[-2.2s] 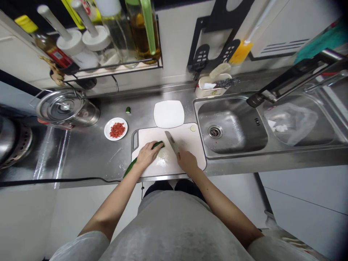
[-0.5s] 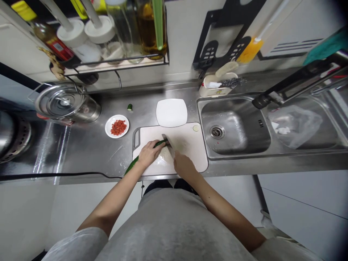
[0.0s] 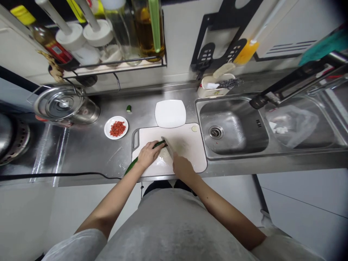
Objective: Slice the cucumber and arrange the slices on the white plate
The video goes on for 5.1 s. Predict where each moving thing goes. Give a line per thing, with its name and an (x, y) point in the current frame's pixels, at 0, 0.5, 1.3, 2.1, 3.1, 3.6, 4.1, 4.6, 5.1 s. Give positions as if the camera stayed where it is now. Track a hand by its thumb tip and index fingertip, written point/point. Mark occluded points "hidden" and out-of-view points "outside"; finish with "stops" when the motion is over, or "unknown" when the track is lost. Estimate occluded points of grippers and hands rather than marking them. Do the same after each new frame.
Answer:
kitchen knife with black handle: (171, 152) (172, 154) (171, 154) (194, 155) (195, 157) (187, 152) (173, 154) (172, 156) (172, 158)
thin cucumber slice: hidden hidden hidden (176, 153) (167, 139) (164, 140) stops
left hand: (159, 149)/(164, 144) (160, 150)/(164, 144) (159, 150)/(164, 144) (172, 148)/(170, 142) (163, 134)/(164, 134) (161, 146)/(162, 141) (158, 151)/(162, 144) stops
right hand: (176, 161)/(173, 157) (176, 163)/(173, 158) (174, 162)/(172, 156) (197, 160)/(192, 150) (199, 162)/(197, 154) (190, 158)/(189, 158) (176, 160)/(176, 158) (176, 162)/(175, 159) (176, 164)/(174, 161)

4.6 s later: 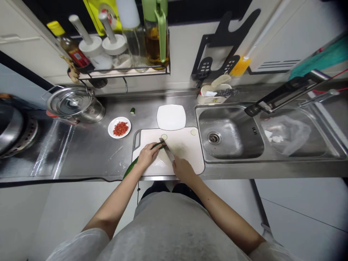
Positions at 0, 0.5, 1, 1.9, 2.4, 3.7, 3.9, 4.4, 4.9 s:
kitchen knife with black handle: (171, 156) (171, 157) (171, 158) (170, 157) (169, 156) (188, 159) (192, 158) (193, 158) (182, 157)
thin cucumber slice: hidden hidden hidden hidden hidden (168, 145) (168, 139) (166, 137) (164, 137)
left hand: (158, 150)/(162, 145) (158, 150)/(162, 145) (158, 150)/(162, 145) (158, 150)/(162, 145) (158, 150)/(162, 145) (166, 144)/(167, 143) (166, 138)/(167, 138) (167, 135)/(166, 136) (159, 148)/(161, 143)
right hand: (175, 161)/(174, 159) (175, 163)/(173, 161) (174, 163)/(172, 160) (173, 163)/(171, 160) (172, 162)/(170, 160) (193, 164)/(189, 155) (196, 165)/(193, 156) (198, 164)/(195, 156) (184, 159)/(184, 161)

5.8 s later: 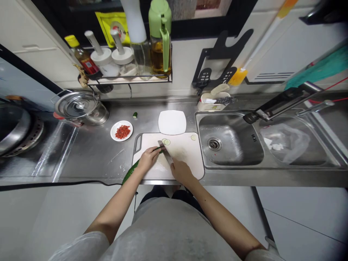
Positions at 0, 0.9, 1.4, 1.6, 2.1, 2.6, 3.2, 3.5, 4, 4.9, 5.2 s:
kitchen knife with black handle: (170, 160) (170, 161) (169, 161) (169, 161) (169, 162) (169, 162) (168, 162) (168, 161) (182, 157) (191, 164) (192, 164)
thin cucumber slice: hidden hidden hidden hidden hidden hidden hidden hidden (165, 150) (168, 143) (169, 141)
left hand: (159, 153)/(161, 150) (159, 153)/(162, 150) (159, 153)/(162, 150) (159, 153)/(162, 150) (158, 153)/(162, 150) (158, 153)/(162, 150) (158, 153)/(162, 150) (158, 153)/(162, 150) (157, 143)/(157, 140) (169, 143)/(171, 143) (170, 140)/(171, 140)
right hand: (173, 163)/(172, 162) (173, 166)/(172, 164) (173, 167)/(171, 165) (173, 167)/(172, 166) (172, 168)/(171, 166) (172, 167)/(170, 166) (171, 167)/(169, 166) (170, 166)/(169, 165) (187, 162)/(184, 154) (196, 169)/(193, 161) (197, 170)/(193, 162)

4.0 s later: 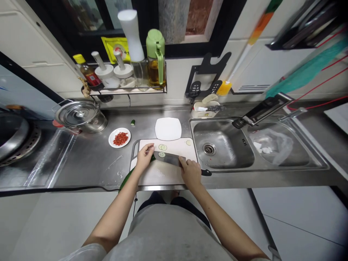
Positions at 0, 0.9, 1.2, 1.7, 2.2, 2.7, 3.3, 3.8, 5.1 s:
kitchen knife with black handle: (178, 161) (187, 168) (188, 168) (182, 165) (170, 161) (166, 164) stops
thin cucumber slice: (162, 154) (165, 148) (165, 146) (162, 147) stops
left hand: (154, 148)/(154, 145) (166, 148)/(167, 148) (166, 146)/(167, 145) (154, 150)/(156, 148) (154, 157)/(158, 154) stops
right hand: (183, 165)/(179, 158) (192, 172)/(189, 165) (193, 173)/(189, 165) (185, 167)/(183, 169) (172, 164)/(172, 164) (168, 167)/(168, 166) (168, 168)/(168, 167) (168, 169)/(168, 168) (167, 171)/(166, 170)

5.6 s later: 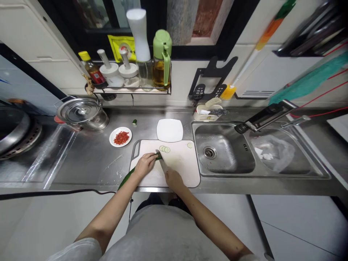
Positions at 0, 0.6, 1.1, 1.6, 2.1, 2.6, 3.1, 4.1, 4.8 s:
kitchen knife with black handle: (165, 167) (184, 165) (192, 171) (195, 173) (190, 167) (171, 164) (171, 167) (166, 167) (165, 168)
thin cucumber slice: hidden (165, 159) (168, 153) (167, 149) (162, 148) stops
left hand: (155, 159)/(158, 155) (165, 157)/(165, 153) (168, 152)/(170, 153) (168, 148)/(169, 149) (156, 150)/(158, 149) (153, 159)/(153, 155) (154, 163)/(156, 157) stops
right hand: (168, 172)/(167, 171) (188, 171)/(185, 161) (196, 177)/(194, 168) (199, 178)/(197, 169) (192, 171)/(190, 170) (172, 167)/(172, 166) (173, 170)/(173, 169) (168, 170)/(167, 170) (168, 172)/(167, 171)

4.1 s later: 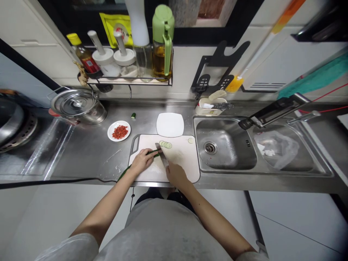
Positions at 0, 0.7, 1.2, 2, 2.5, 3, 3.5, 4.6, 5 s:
kitchen knife with black handle: (166, 163) (165, 163) (164, 164) (164, 164) (164, 163) (169, 165) (185, 160) (190, 168) (191, 166)
thin cucumber slice: hidden hidden hidden hidden hidden hidden (167, 154) (168, 144) (162, 143)
left hand: (152, 157)/(158, 152) (152, 157)/(158, 152) (152, 157)/(158, 152) (152, 157)/(158, 152) (152, 156)/(158, 152) (151, 153)/(153, 146) (167, 154)/(167, 151) (170, 144)/(171, 144) (162, 141)/(163, 141)
right hand: (168, 166)/(167, 166) (167, 168)/(166, 166) (167, 169)/(166, 168) (166, 170)/(165, 167) (165, 170)/(164, 168) (172, 167)/(171, 166) (189, 165)/(186, 156) (195, 173)/(192, 164) (195, 171)/(192, 163)

